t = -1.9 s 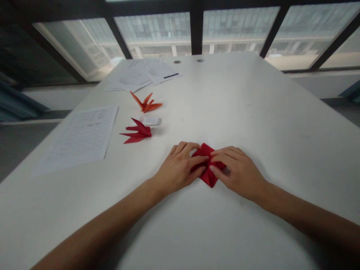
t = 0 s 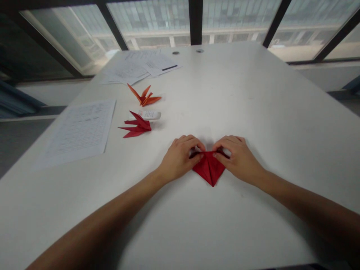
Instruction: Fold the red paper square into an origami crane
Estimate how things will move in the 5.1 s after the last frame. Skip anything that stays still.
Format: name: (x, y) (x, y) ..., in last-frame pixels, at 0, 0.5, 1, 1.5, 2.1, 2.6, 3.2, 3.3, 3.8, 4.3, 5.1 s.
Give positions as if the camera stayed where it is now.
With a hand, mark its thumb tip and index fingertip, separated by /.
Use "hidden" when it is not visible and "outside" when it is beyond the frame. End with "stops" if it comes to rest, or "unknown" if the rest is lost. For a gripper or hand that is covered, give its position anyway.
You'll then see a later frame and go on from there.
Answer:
red origami paper being folded: (210, 164) (206, 168) (203, 168) (204, 167) (205, 168) (205, 164) (203, 163) (203, 164) (205, 164) (208, 165) (205, 158)
left hand: (200, 155)/(203, 153) (202, 161)/(200, 160) (193, 150)/(200, 152) (203, 171)/(201, 165) (208, 187)/(201, 164) (203, 163)/(205, 146) (191, 151)/(202, 152) (192, 153)/(201, 153) (199, 153)/(196, 161) (207, 163)/(202, 151) (195, 140)/(194, 135)
right hand: (217, 152)/(213, 153) (213, 164)/(211, 164) (210, 167)/(205, 165) (211, 169)/(205, 167) (208, 173)/(205, 164) (214, 167)/(205, 156) (213, 168)/(203, 158) (214, 167)/(207, 163) (221, 157)/(219, 158) (220, 149)/(221, 148) (217, 160)/(209, 150)

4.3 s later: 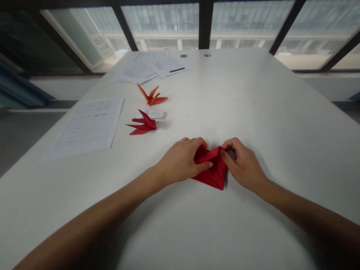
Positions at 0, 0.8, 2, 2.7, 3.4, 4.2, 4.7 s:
red origami paper being folded: (210, 167) (207, 159) (207, 163) (206, 163) (207, 165) (204, 160) (201, 160)
left hand: (210, 164)/(205, 153) (199, 141)/(198, 136) (198, 142)/(194, 136) (195, 143)/(199, 141) (199, 162)/(198, 164) (199, 144)/(194, 134) (197, 151)/(195, 128)
right hand: (223, 152)/(224, 151) (220, 162)/(212, 151) (223, 158)/(214, 153) (212, 177)/(214, 179) (217, 172)/(220, 179) (210, 174)/(204, 165) (212, 172)/(205, 159)

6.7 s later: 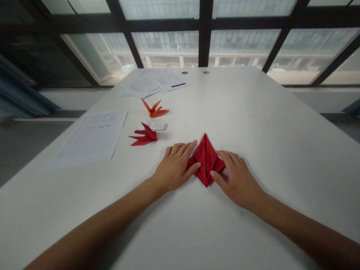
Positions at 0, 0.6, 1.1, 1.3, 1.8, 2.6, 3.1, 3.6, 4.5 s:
red origami paper being folded: (206, 161) (206, 161) (207, 163) (203, 158) (209, 160) (206, 166) (197, 142) (209, 164) (212, 174)
left hand: (199, 164)/(197, 142) (196, 167)/(201, 160) (209, 191)/(209, 163) (203, 180)/(206, 162) (207, 187)/(210, 166) (203, 162)/(202, 156) (188, 146)/(187, 142) (206, 165)/(205, 160) (205, 185)/(212, 174)
right hand: (214, 171)/(215, 153) (217, 169)/(216, 156) (222, 167)/(214, 159) (225, 168)/(215, 158) (220, 165)/(212, 160) (230, 158)/(235, 144) (222, 161)/(224, 154) (213, 164)/(206, 167) (221, 159)/(216, 155)

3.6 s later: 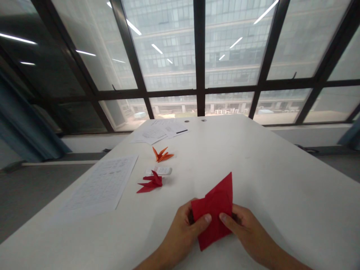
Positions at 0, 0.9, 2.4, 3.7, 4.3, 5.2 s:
red origami paper being folded: (214, 214) (219, 226) (217, 223) (219, 220) (217, 219) (216, 221)
left hand: (212, 215)/(211, 209) (214, 241)/(219, 226) (204, 233)/(213, 225) (224, 256)/(222, 226) (222, 248)/(220, 216) (224, 246)/(220, 212)
right hand: (218, 213)/(213, 217) (227, 207)/(221, 202) (235, 218)/(221, 206) (236, 215)/(226, 213) (227, 217)/(222, 208) (228, 214)/(224, 209)

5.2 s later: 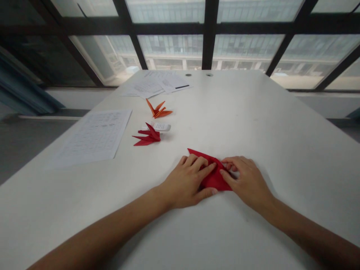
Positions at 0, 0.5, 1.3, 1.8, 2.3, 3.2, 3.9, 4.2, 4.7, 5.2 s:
left hand: (220, 193)/(218, 166) (219, 193)/(219, 168) (217, 186)/(215, 162) (213, 183)/(216, 165) (207, 177)/(215, 166) (206, 179)/(208, 178) (210, 168)/(206, 174) (208, 171)/(207, 168) (207, 168)/(213, 166) (203, 167)/(213, 164)
right hand: (226, 168)/(223, 164) (224, 170)/(230, 174) (218, 180)/(217, 176) (227, 182)/(222, 184) (222, 194)/(217, 181) (216, 190)/(219, 185) (219, 179)/(219, 181) (219, 179)/(216, 174) (227, 182)/(216, 177) (222, 190)/(212, 179)

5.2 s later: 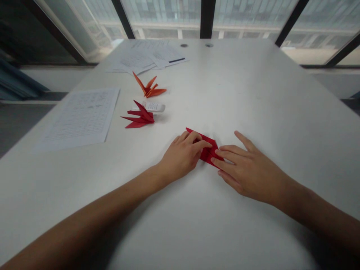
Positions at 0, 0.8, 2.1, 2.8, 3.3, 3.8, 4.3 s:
left hand: (200, 149)/(211, 146) (202, 147)/(211, 145) (199, 150)/(207, 131) (201, 154)/(207, 152) (202, 154)/(207, 155) (193, 155)/(196, 157) (198, 158)/(200, 147)
right hand: (219, 171)/(210, 161) (203, 201)/(214, 160) (212, 174)/(204, 159) (210, 175)/(202, 164) (212, 168)/(208, 152) stops

